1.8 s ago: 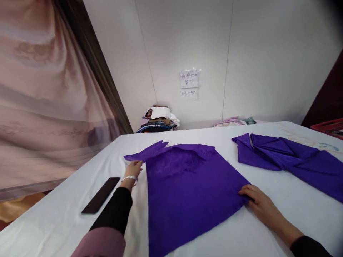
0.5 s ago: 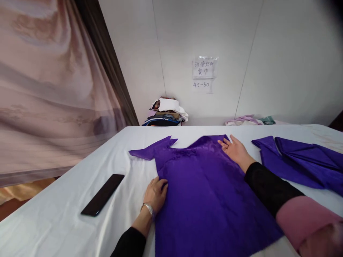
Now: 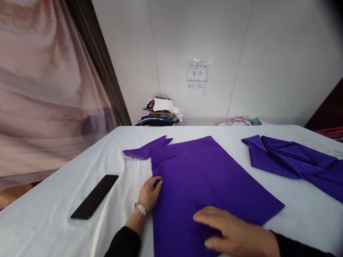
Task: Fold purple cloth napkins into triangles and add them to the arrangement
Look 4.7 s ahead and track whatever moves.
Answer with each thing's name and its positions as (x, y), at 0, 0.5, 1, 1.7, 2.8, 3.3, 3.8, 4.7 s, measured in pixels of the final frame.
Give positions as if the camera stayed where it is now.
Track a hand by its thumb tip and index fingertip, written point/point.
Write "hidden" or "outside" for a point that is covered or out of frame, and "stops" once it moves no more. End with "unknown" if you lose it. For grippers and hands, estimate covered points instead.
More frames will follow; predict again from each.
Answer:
purple cloth napkin: (206, 191) (230, 235) hidden (259, 210) (208, 158) (207, 157) (206, 154) (236, 191)
left hand: (161, 181)/(163, 179) (159, 181)/(160, 180) (159, 192)/(161, 185) (159, 177)/(164, 177) (161, 173)/(160, 170) (159, 173)/(157, 171) (159, 172)/(158, 170) (183, 188)/(181, 173)
right hand: (208, 237)/(194, 214) (206, 243)/(190, 239) outside (237, 168)/(226, 159) (217, 149)/(216, 150) (217, 148)/(215, 149) (199, 165)/(197, 155) (208, 180)/(202, 166)

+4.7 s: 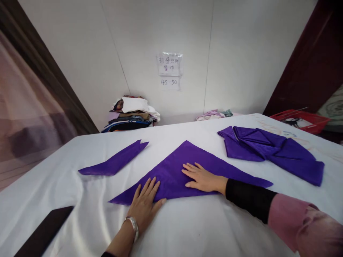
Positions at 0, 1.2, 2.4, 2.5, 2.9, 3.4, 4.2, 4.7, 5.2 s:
left hand: (163, 200)/(160, 182) (162, 195)/(159, 179) (207, 216)/(195, 187) (187, 211)/(177, 187) (129, 201)/(120, 191) (121, 198)/(115, 194) (120, 192)/(117, 196) (116, 188)/(115, 188) (114, 192)/(114, 183)
right hand: (188, 184)/(182, 169) (267, 198)/(258, 178) (230, 217)/(220, 195) (230, 217)/(220, 195) (229, 217)/(219, 194) (251, 191)/(245, 178) (266, 183)/(273, 187) (264, 180)/(262, 174) (264, 180)/(262, 173)

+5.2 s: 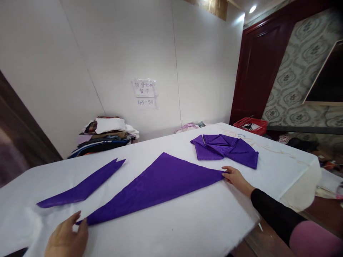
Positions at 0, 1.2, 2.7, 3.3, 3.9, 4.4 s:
purple cloth napkin: (162, 182) (127, 182) (133, 174) (135, 176) stops
left hand: (85, 216)/(85, 208) (176, 197)/(176, 192) (118, 200)/(120, 205) (102, 209)/(102, 216) (99, 211)/(100, 215) (97, 216)/(95, 217)
right hand: (222, 174)/(221, 169) (172, 192)/(165, 190) (173, 157)/(169, 156) (168, 155)/(164, 153) (163, 154)/(162, 155) (164, 155)/(165, 157)

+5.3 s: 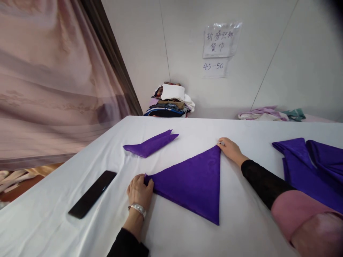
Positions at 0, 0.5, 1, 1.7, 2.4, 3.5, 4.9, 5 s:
purple cloth napkin: (196, 183) (196, 180) (196, 184) (196, 183) (191, 186) (189, 191) stops
left hand: (150, 178)/(148, 176) (149, 179)/(147, 177) (141, 180)/(144, 181) (140, 183)/(141, 179) (136, 188)/(137, 190) (169, 205)/(171, 191) (153, 214)/(144, 193) (149, 212)/(140, 193)
right hand: (220, 144)/(218, 142) (197, 221)/(190, 199) (210, 224)/(203, 202) (217, 228)/(207, 214) (219, 229)/(209, 216) (197, 249)/(191, 215) unknown

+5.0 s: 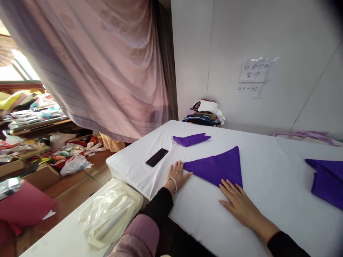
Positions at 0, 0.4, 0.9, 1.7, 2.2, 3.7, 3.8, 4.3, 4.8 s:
left hand: (190, 172)/(183, 163) (206, 170)/(199, 159) (215, 175)/(210, 164) (215, 175)/(210, 165) unknown
right hand: (221, 201)/(218, 185) (221, 200)/(217, 183) (221, 191)/(220, 176) (227, 153)/(230, 148) (230, 145)/(232, 143) (219, 180)/(218, 169) (223, 186)/(221, 174) (229, 194)/(225, 179) (236, 192)/(229, 181)

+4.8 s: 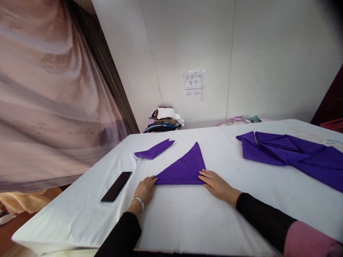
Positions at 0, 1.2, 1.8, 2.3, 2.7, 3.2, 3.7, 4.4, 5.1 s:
purple cloth napkin: (186, 169) (206, 172) (206, 172) (206, 173) (205, 173) (208, 178) (208, 178) (201, 175) (201, 172)
left hand: (152, 185)/(158, 179) (181, 209)/(188, 206) (185, 201)/(183, 200) (189, 209)/(191, 209) (190, 207)/(189, 207) (198, 196)/(197, 187) (207, 194)/(208, 188) (188, 157)/(188, 159) (187, 153)/(185, 154)
right hand: (205, 184)/(197, 177) (201, 210)/(192, 198) (195, 200)/(190, 197) (194, 208)/(187, 200) (193, 212)/(187, 203) (202, 211)/(203, 216) (206, 201)/(199, 199) (226, 187)/(221, 179) (227, 175)/(224, 170)

